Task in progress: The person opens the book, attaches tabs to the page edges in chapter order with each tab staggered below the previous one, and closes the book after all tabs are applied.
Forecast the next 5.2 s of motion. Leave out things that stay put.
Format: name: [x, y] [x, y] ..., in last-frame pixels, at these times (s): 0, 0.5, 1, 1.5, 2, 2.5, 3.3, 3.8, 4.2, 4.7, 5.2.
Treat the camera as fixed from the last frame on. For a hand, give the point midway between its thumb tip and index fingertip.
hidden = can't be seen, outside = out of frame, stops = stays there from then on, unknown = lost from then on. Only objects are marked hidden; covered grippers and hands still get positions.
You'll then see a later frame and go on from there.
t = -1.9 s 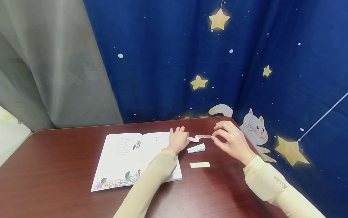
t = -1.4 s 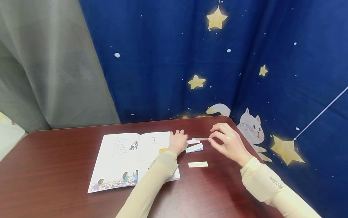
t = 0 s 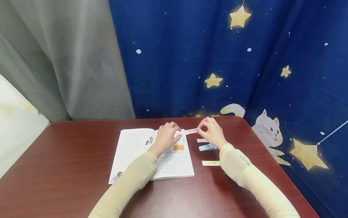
left hand: [178, 133] [178, 136] [181, 140] [180, 140] [182, 142] [182, 143] [184, 144] [184, 142] [182, 141] [183, 144] [183, 144]

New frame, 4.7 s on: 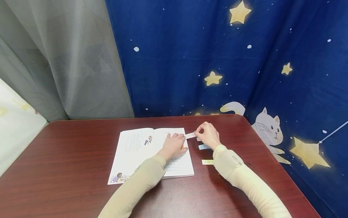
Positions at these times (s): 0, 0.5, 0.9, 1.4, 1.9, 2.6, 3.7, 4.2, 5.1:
left hand: [183, 143] [183, 143] [183, 143] [183, 142] [184, 143] [183, 149] [179, 172] [178, 171] [170, 163]
right hand: [193, 133] [193, 134] [195, 134] [195, 134] [195, 134] [198, 131] [192, 146] [191, 155] [191, 154]

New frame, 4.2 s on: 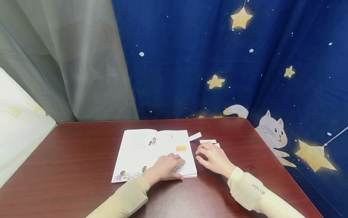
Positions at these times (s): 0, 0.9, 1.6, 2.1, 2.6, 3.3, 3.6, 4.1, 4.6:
single pink sticky tab: [195, 137] [194, 132] [161, 114] [136, 120] [119, 131] [118, 142] stops
left hand: [181, 171] [173, 163] [153, 160] [133, 161] [119, 173] [121, 176] [120, 176] [149, 166] [165, 171]
right hand: [194, 156] [193, 155] [191, 157] [188, 163] [185, 170] stops

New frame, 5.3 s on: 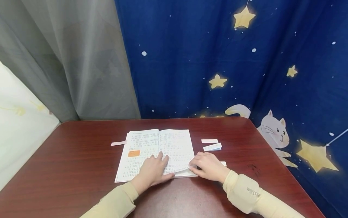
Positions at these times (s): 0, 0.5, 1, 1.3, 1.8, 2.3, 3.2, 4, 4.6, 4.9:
left hand: [167, 167] [169, 170] [169, 170] [168, 169] [163, 166] [152, 165] [141, 163] [143, 161] [163, 168] [168, 174]
right hand: [187, 169] [189, 168] [192, 162] [193, 159] [193, 159] [187, 160] [157, 175] [156, 179] [176, 174] [183, 172]

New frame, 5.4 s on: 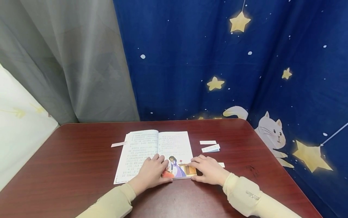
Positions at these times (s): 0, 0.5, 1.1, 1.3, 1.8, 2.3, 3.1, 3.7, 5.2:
left hand: [165, 176] [165, 175] [163, 170] [162, 170] [151, 156] [138, 150] [134, 153] [135, 162] [163, 173]
right hand: [187, 172] [187, 172] [189, 160] [189, 161] [189, 164] [188, 165] [187, 167] stops

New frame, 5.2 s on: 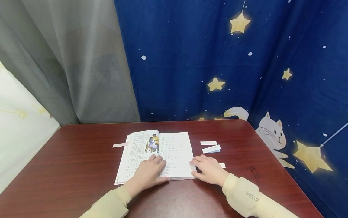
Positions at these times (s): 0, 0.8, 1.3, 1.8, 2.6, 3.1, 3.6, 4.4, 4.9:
left hand: [163, 173] [159, 169] [162, 171] [160, 172] [143, 157] [145, 161] [157, 168] [164, 172] [160, 170]

